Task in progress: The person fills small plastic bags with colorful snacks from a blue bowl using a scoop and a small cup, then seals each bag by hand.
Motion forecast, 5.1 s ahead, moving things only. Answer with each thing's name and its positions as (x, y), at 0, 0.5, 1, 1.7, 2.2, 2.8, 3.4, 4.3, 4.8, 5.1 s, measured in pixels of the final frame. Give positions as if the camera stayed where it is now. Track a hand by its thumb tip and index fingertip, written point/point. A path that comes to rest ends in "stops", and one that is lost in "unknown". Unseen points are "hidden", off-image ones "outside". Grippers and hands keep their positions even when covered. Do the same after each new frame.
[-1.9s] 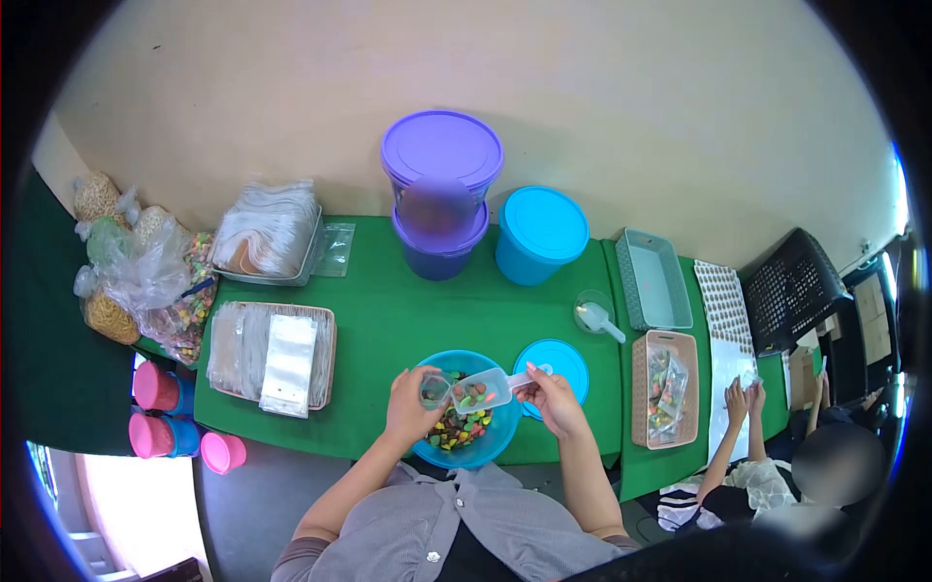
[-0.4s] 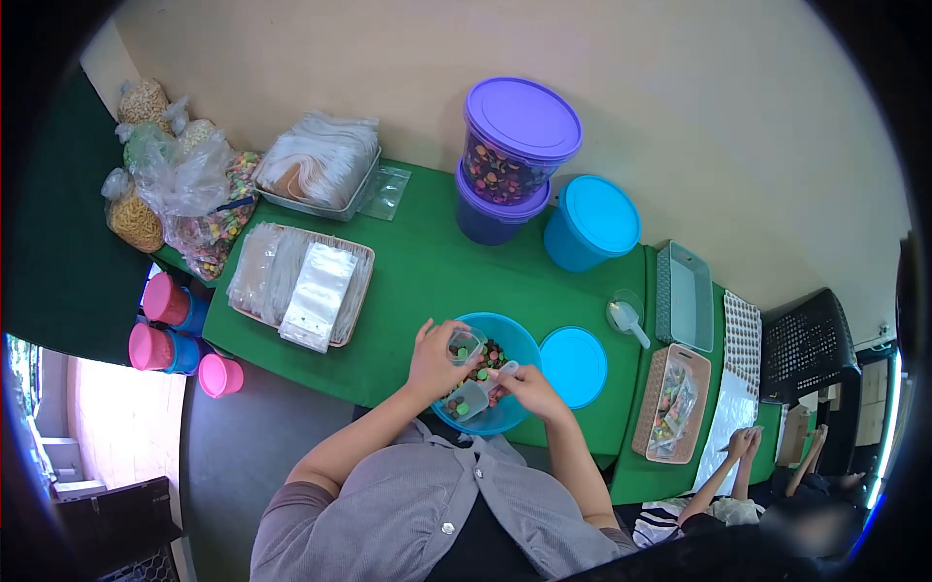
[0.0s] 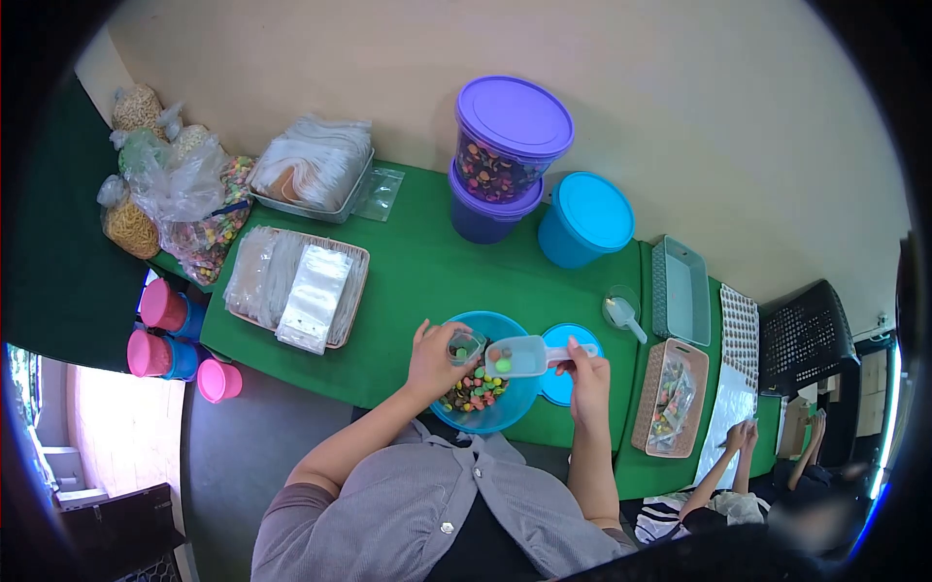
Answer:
clear plastic scoop: (524, 356) (540, 356) (505, 381) (495, 375) (487, 370) stops
small clear zip bag: (465, 348) (471, 353) (463, 327) (498, 377) (517, 368) (503, 385) (582, 343) (682, 405) stops
small clear zip bag: hidden hidden hidden hidden hidden hidden hidden (314, 297) (483, 315) (488, 347)
left hand: (475, 360)/(466, 333) (484, 369)/(482, 319) (453, 332)/(456, 308) (494, 367)/(500, 361) (472, 336)/(484, 323) (498, 367)/(505, 362) (494, 363)/(496, 319) (323, 315)/(325, 303) (452, 343)/(444, 334) (489, 348)/(478, 301)
right hand: (574, 343)/(554, 357) (555, 371)/(558, 369) (519, 374)/(529, 368) (510, 367)/(509, 361) (556, 352)/(538, 340) (521, 361)/(517, 355) (586, 384)/(586, 362) (625, 327)/(633, 316) (508, 326)/(493, 312) (508, 354)/(501, 349)

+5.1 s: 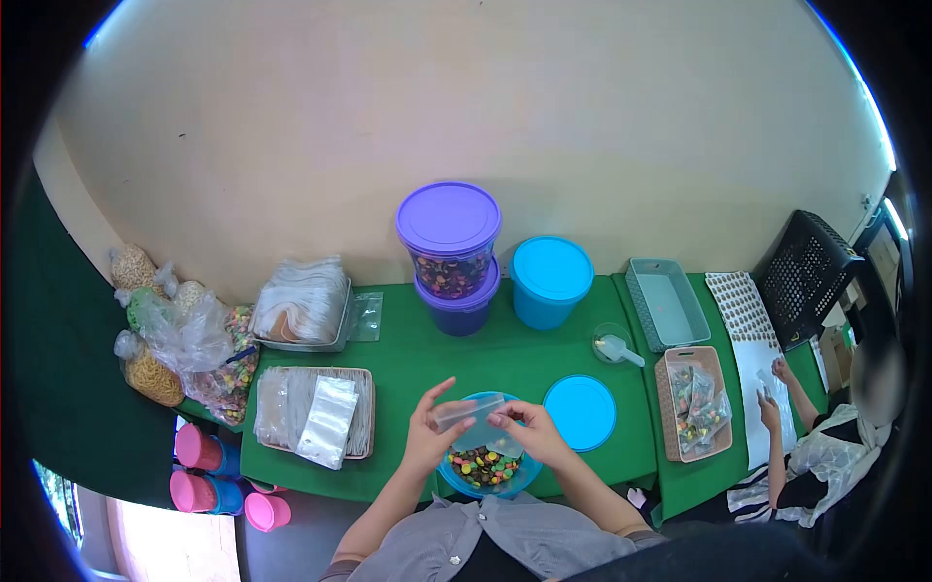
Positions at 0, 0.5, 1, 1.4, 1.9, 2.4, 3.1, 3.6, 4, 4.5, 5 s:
clear plastic scoop: (504, 447) (504, 447) (504, 447) (504, 447) (489, 440) (475, 433) (490, 430) (482, 414) (490, 412) (473, 424) (460, 402)
blue bowl of colorful snacks: (488, 448) (488, 448) (488, 448) (488, 448) (488, 448) (488, 448) (488, 445) (477, 436) (480, 437) (481, 434) (466, 426)
small clear zip bag: (473, 420) (468, 417) (443, 408) (468, 429) (459, 438) (411, 417) (427, 427) (428, 416) (444, 417) (437, 409) (415, 402)
left hand: (470, 420)/(453, 386) (477, 421)/(464, 410) (494, 438)/(497, 400) (483, 437)/(471, 416) (463, 438)/(443, 414) (428, 417)/(407, 402) (442, 432)/(427, 411) (445, 425)/(432, 400) (455, 421)/(448, 398) (450, 412)/(441, 390) (431, 404)/(416, 385)
right hand: (494, 421)/(489, 419) (497, 424)/(504, 393) (486, 441)/(489, 431) (491, 431)/(497, 401) (473, 470)/(468, 415) (483, 450)/(471, 431) (498, 431)/(490, 429) (496, 422)/(485, 408) (503, 420)/(490, 410) (476, 415)/(474, 421) (490, 390)/(477, 398)

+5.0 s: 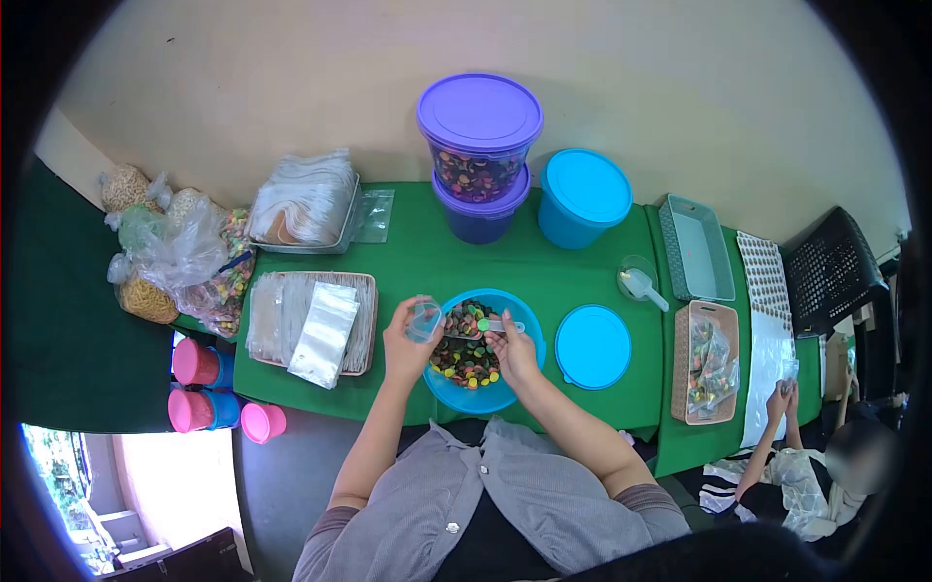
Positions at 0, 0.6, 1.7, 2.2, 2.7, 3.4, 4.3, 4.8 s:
clear plastic scoop: (472, 323) (496, 344) (511, 354) (507, 360) (512, 364) (476, 385) stops
small clear zip bag: (422, 322) (385, 331) (472, 354) (476, 358) (478, 357) (459, 349) (478, 392) (486, 387)
left hand: (441, 326)/(426, 302) (416, 326)/(384, 314) (484, 370)/(476, 330) (486, 376)/(479, 334) (484, 376)/(480, 336) (453, 335)/(451, 297) (474, 356)/(496, 324) (491, 365)/(494, 353)
right hand: (507, 314)/(492, 320) (544, 334)/(531, 338) (563, 339)/(547, 348) (536, 350)/(536, 358) (531, 356)/(534, 364) (510, 367)/(509, 354) (491, 373)/(498, 372) (518, 357)/(520, 348)

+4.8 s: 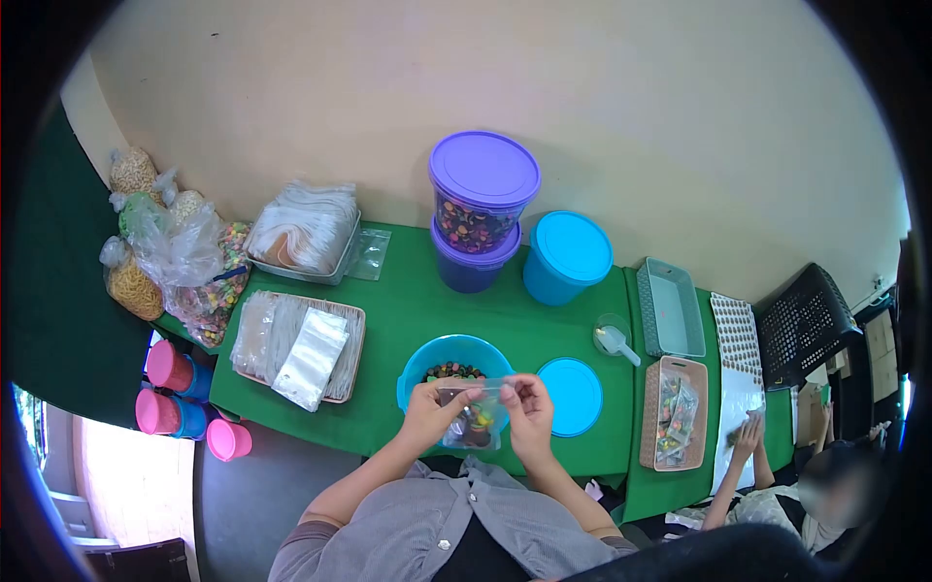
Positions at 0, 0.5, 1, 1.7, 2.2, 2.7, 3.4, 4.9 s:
small clear zip bag: (475, 412) (481, 429) (499, 387) (502, 427) (504, 378) (681, 409) stops
small clear zip bag: hidden hidden hidden hidden hidden (313, 348) (395, 329) (446, 413)
left hand: (478, 396)/(480, 387) (475, 394)/(483, 392) (476, 400)/(479, 363) (489, 407)/(506, 404) (448, 367)/(469, 356) (326, 381)/(306, 357) (372, 357)/(393, 346) (496, 439)/(498, 399)
right hand: (504, 390)/(506, 383) (500, 395)/(493, 391) (519, 394)/(515, 379) (515, 400)/(497, 408) (517, 415)/(518, 391) (663, 430)/(677, 425) (612, 352)/(603, 339) (479, 409)/(499, 383)

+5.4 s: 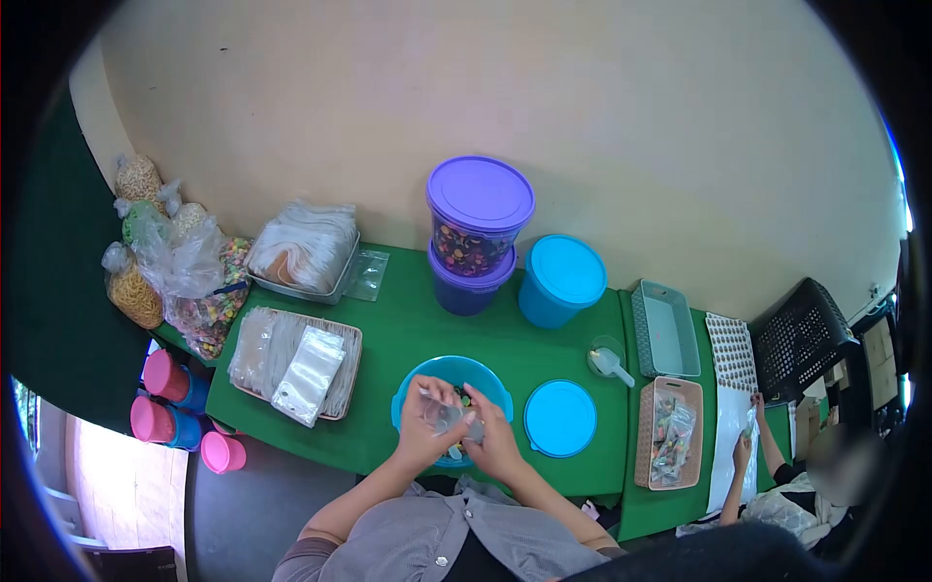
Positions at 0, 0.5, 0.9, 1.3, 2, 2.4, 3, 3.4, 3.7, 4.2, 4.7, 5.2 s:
clear plastic scoop: hidden hidden hidden hidden hidden hidden (457, 420) (447, 401) (438, 422) (431, 416) (468, 410) (465, 392)
blue bowl of colorful snacks: (451, 409) (451, 409) (451, 409) (451, 409) (451, 409) (451, 409) (451, 409) (451, 409) (450, 411) (436, 412) stops
small clear zip bag: (451, 420) (445, 426) (434, 428) (448, 434) (440, 440) (411, 411) (388, 397) (400, 391) (402, 388) (384, 390) (418, 403) (437, 404)
left hand: (471, 421)/(442, 391) (460, 433)/(431, 387) (450, 446)/(423, 403) (471, 455)/(458, 435) (465, 455)/(440, 388) (430, 412)/(404, 388) (401, 395)/(387, 382) (409, 389)/(402, 376) (408, 389)/(400, 372) (390, 394)/(384, 376) (430, 418)/(426, 381) (453, 423)/(448, 378)
right hand: (452, 446)/(466, 384) (493, 424)/(460, 412) (470, 405)/(458, 412) (472, 402)/(467, 407) (449, 463)/(450, 425) (436, 425)/(442, 385) (469, 416)/(471, 414) (459, 406)/(452, 400) (458, 416)/(452, 420) (459, 412)/(457, 414) (500, 415)/(499, 415) (487, 389)/(485, 374)

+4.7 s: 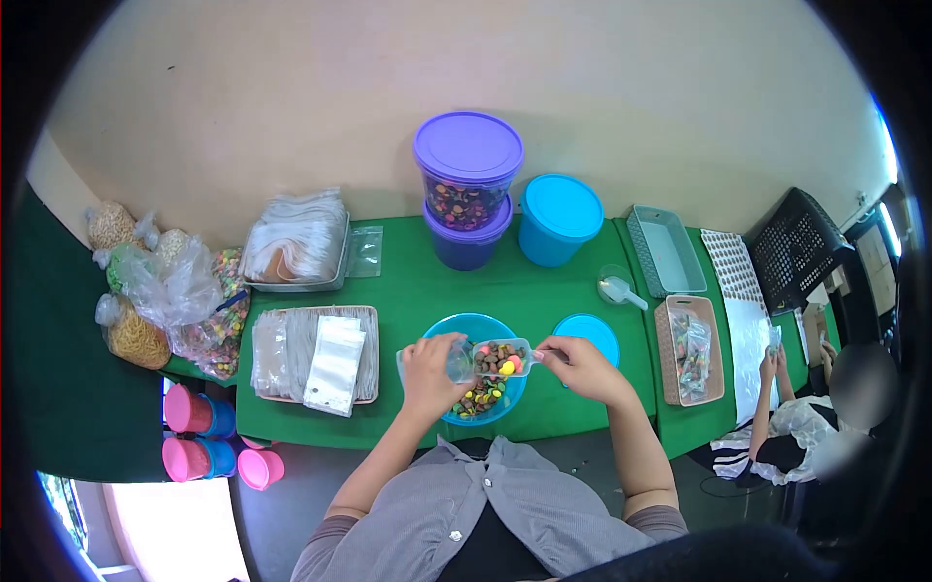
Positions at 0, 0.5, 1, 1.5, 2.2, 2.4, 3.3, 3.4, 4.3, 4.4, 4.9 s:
clear plastic scoop: (507, 358) (504, 340) (507, 324) (485, 342) (478, 380) (475, 376) (504, 352) (505, 356) (486, 391) (482, 393) hidden
small clear zip bag: (456, 362) (475, 359) (485, 350) (476, 360) (432, 347) (442, 359) (462, 363) (468, 367) (453, 363) (450, 359) (467, 370)
left hand: (470, 375)/(459, 340) (493, 375)/(481, 331) (505, 361)/(490, 324) (491, 369)/(480, 333) (451, 353)/(435, 326) (456, 366)/(445, 328) (480, 377)/(473, 336) (482, 381)/(478, 340) (439, 342)/(450, 334) (439, 341)/(449, 331) (463, 361)/(461, 352)
right hand: (540, 356)/(538, 356) (526, 332)/(519, 318) (516, 329)/(518, 310) (486, 349)/(491, 343) (478, 384)/(471, 384) (467, 374)/(466, 371) (544, 332)/(538, 333) (535, 343)/(533, 341) (496, 386)/(495, 380) (492, 389)/(491, 381) (481, 361)/(478, 355)

